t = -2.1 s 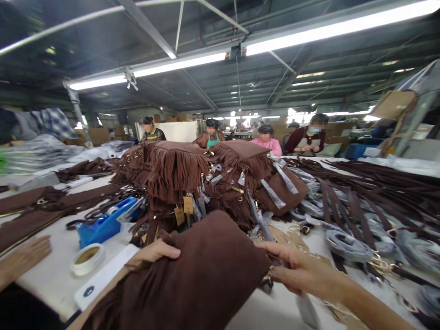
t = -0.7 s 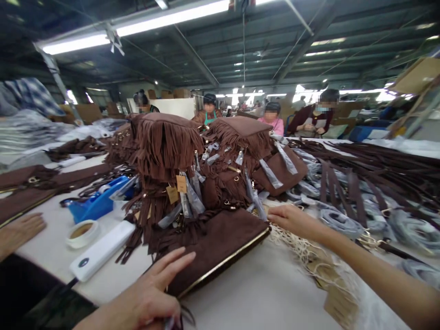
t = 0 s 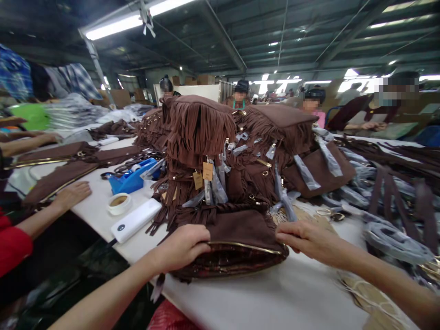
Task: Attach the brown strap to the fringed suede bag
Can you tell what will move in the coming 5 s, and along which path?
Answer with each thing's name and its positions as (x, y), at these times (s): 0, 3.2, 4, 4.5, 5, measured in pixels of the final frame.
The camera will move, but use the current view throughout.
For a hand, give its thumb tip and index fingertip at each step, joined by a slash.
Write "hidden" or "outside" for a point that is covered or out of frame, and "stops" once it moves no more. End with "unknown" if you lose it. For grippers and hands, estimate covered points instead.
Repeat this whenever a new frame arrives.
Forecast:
brown fringed suede bag: (227, 240) (220, 218) stops
plastic-wrapped brown strap with gold clasps: (397, 244) (400, 233) (380, 192) (256, 199) (254, 200)
right hand: (277, 235)/(291, 249) (429, 224)/(430, 233) (379, 174)/(405, 187) (248, 197)/(257, 205) (251, 190)/(239, 194)

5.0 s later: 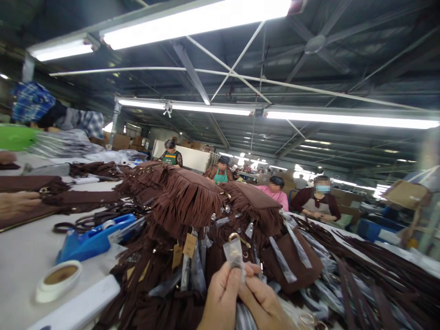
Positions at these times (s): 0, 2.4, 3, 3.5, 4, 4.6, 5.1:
plastic-wrapped brown strap with gold clasps: (241, 298) outside outside outside outside outside outside
left hand: (240, 265)/(254, 274) (239, 290)/(235, 304) (236, 288)/(235, 308) (232, 290)/(234, 311) (246, 324)/(252, 304) (256, 291)/(262, 309) outside

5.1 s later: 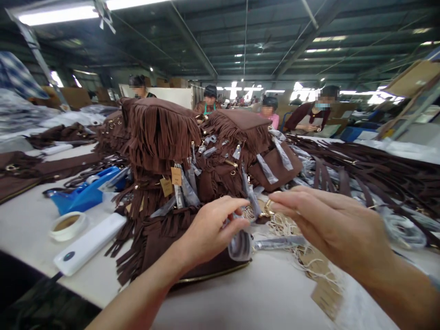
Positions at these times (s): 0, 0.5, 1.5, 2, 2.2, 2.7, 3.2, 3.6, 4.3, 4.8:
brown fringed suede bag: (184, 244) (192, 246) (190, 239) (194, 236) (192, 237) (190, 237) (190, 237) (189, 238) stops
plastic-wrapped brown strap with gold clasps: (239, 240) (322, 302) (241, 276) stops
left hand: (247, 223)/(252, 215) (199, 245)/(208, 252) (208, 249)/(221, 245) (210, 239)/(226, 234) (214, 238)/(229, 235) (215, 235)/(228, 227) (216, 232)/(228, 224) (214, 240)/(219, 246) (225, 237)/(223, 238) (221, 230)/(219, 234)
right hand: (280, 208)/(269, 208) (289, 238)/(278, 236) (234, 250)/(232, 258) (238, 249)/(234, 256) (234, 247)/(233, 253) (230, 237)/(229, 242) (225, 234)/(225, 239) (241, 252)/(237, 258) (226, 233)/(230, 243) (222, 231)/(227, 230)

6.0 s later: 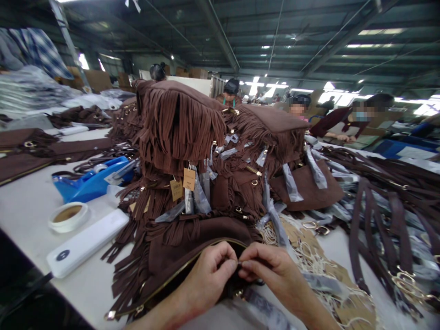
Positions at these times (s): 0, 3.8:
brown fringed suede bag: (192, 257) (186, 289)
left hand: (236, 262)/(233, 271) outside

